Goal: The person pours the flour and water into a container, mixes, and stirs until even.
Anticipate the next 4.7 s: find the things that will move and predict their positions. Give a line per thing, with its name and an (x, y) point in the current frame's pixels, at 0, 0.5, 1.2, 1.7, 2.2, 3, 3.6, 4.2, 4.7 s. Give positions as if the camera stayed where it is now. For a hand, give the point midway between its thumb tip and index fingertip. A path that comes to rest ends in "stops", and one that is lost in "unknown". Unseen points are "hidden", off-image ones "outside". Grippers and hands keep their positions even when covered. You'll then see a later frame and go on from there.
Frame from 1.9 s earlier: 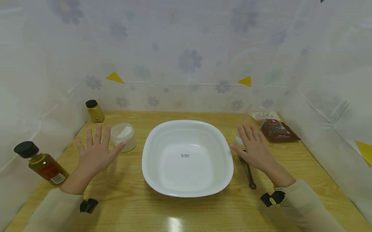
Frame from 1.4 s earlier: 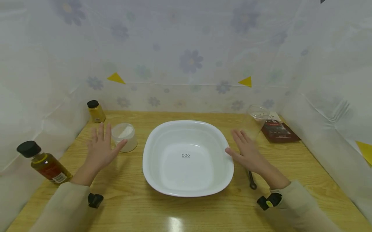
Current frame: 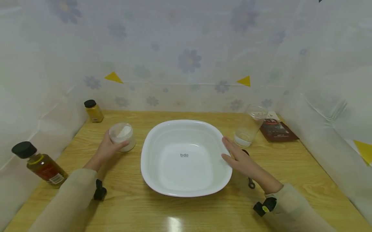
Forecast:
short clear plastic cup of flour: (123, 137) (123, 137) (123, 120) (152, 118) (172, 131) (178, 138) stops
left hand: (121, 133) (121, 134) (123, 118) (152, 119) (171, 132) (177, 139) stops

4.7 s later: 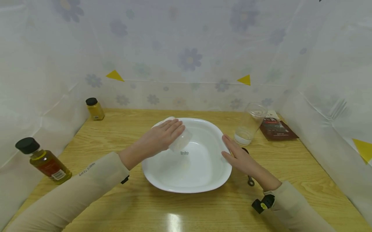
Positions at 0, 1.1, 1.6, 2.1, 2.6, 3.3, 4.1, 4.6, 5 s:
short clear plastic cup of flour: (178, 135) (180, 134) (181, 135) (178, 133) (178, 133) (179, 133) (177, 132) (171, 121) (153, 111)
left hand: (178, 138) (180, 132) (181, 132) (180, 133) (180, 135) (181, 131) (177, 132) (171, 121) (152, 109)

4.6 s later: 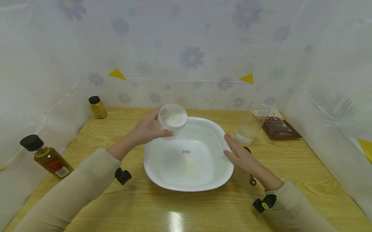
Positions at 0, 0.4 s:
short clear plastic cup of flour: (173, 119) (154, 109)
left hand: (172, 119) (154, 107)

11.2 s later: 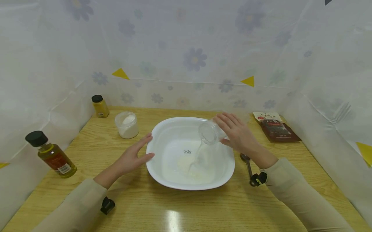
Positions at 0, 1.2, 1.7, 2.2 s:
tall clear plastic cup: (214, 130) (216, 130) (224, 120) (249, 117)
right hand: (219, 131) (220, 129) (227, 119) (248, 112)

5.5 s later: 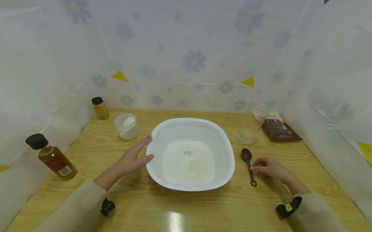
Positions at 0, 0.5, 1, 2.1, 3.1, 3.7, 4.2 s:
dark brown plastic spoon: (249, 166) (249, 165) (249, 156) (216, 135) (196, 152) (200, 152) (195, 152)
right hand: (253, 168) (252, 172) (254, 163) (225, 138) (203, 151) (208, 149) (204, 151)

